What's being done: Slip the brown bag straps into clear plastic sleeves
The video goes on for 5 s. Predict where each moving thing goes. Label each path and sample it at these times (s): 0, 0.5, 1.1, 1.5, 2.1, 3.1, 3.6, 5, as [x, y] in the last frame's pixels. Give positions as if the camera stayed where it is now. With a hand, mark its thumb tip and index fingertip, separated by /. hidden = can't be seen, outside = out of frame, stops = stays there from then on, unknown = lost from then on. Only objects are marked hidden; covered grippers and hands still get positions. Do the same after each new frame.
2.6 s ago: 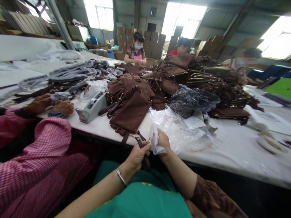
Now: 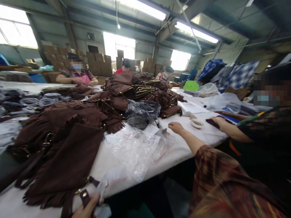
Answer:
brown fringed bag with wrist strap: hidden [69, 166] [63, 170] [68, 167] [67, 170] [66, 171] [66, 172] [69, 171]
long clear plastic sleeve: hidden [97, 212] outside outside outside outside outside outside
right hand: [170, 126]/[168, 125] [170, 128]/[168, 127] [105, 198]/[89, 201] [129, 209]/[124, 215] outside outside outside outside

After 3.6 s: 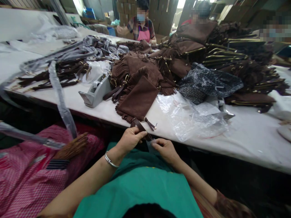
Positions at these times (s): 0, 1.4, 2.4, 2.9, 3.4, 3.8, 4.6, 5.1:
long clear plastic sleeve: [152, 147] [153, 149] [151, 151] [151, 154] [150, 152] [149, 151] [144, 148] [148, 148]
left hand: [148, 133]/[148, 134] [150, 133]/[149, 137] [145, 129]/[144, 134] [146, 134]/[142, 139] [142, 128]/[140, 132] [140, 129]/[140, 134] [136, 131]/[139, 133] [137, 131]/[139, 131]
right hand: [152, 144]/[151, 145] [153, 146]/[153, 148] [150, 146]/[150, 147] [145, 140]/[146, 142] [144, 137]/[144, 139] [141, 130]/[142, 135] [139, 137]/[140, 140] [141, 133]/[143, 138]

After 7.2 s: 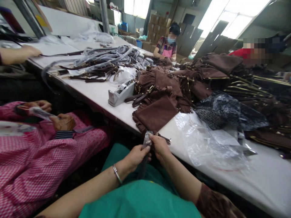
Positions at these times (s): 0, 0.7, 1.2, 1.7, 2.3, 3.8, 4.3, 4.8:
long clear plastic sleeve: [145, 154] [137, 152] [136, 155] [139, 150] [134, 162] hidden hidden [145, 148]
left hand: [151, 147]/[150, 151] [146, 142]/[144, 148] [145, 144]/[143, 152] [145, 149]/[143, 152] [146, 149]/[144, 153] unknown
right hand: [149, 134]/[150, 140] [156, 139]/[154, 138] [146, 146]/[145, 147] [146, 145]/[147, 149] [145, 145]/[145, 148] [247, 139]/[243, 140] [247, 154]/[246, 155] [252, 161]/[253, 164]

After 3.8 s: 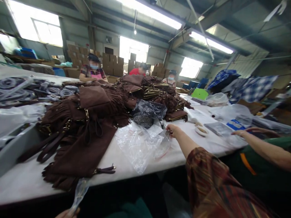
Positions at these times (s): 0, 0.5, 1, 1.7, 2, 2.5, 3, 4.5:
brown fringed bag with wrist strap: hidden hidden [85, 156] [81, 159] [82, 160] stops
long clear plastic sleeve: hidden hidden [75, 215] [73, 209] [75, 211] [77, 209] [74, 211] [80, 211]
right hand: [166, 125]/[166, 127] [170, 135]/[170, 136] [175, 137]/[176, 139] [77, 216]/outside [71, 217]/outside [71, 214]/[82, 217] outside [73, 217]/outside

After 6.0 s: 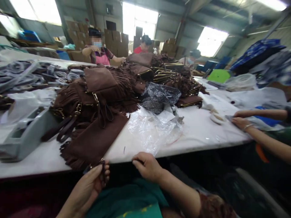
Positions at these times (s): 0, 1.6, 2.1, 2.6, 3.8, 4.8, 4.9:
small clear plastic sleeve: hidden hidden hidden [156, 131] [112, 176] [115, 177] [117, 180]
left hand: [104, 168]/[106, 162] [105, 168]/[108, 167] [104, 174]/[106, 169] [104, 173]/[106, 170] [107, 173]/[109, 176] [106, 175]/[113, 176] [107, 175]/[113, 175]
right hand: [135, 162]/[131, 163] [162, 137]/[159, 132] [160, 135]/[153, 134] [155, 129]/[154, 130] [113, 182]/[119, 185] [114, 173]/[116, 177] [116, 175]/[118, 179]

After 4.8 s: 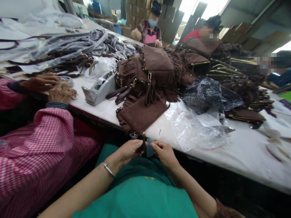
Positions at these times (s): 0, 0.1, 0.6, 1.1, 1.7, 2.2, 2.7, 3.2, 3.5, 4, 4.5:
small clear plastic sleeve: [151, 148] [151, 150] [152, 154] [152, 154] [150, 151] [146, 148] [147, 148] [147, 145] [147, 144] [144, 143] [142, 145]
left hand: [145, 142]/[148, 145] [145, 142]/[148, 145] [148, 141]/[149, 143] [152, 139]/[149, 144] [149, 140]/[146, 145] [145, 144]/[146, 148] [146, 147]/[147, 150] [146, 141]/[146, 144] [146, 141]/[146, 144] [147, 142]/[146, 145] [145, 147]/[144, 149]
right hand: [151, 144]/[150, 148] [152, 147]/[151, 150] [153, 151]/[153, 155] [153, 154]/[152, 157] [150, 147]/[149, 150] [146, 140]/[145, 143] [148, 142]/[146, 144] [147, 136]/[145, 139] [149, 140]/[148, 144] [152, 138]/[150, 141] [144, 134]/[146, 142]

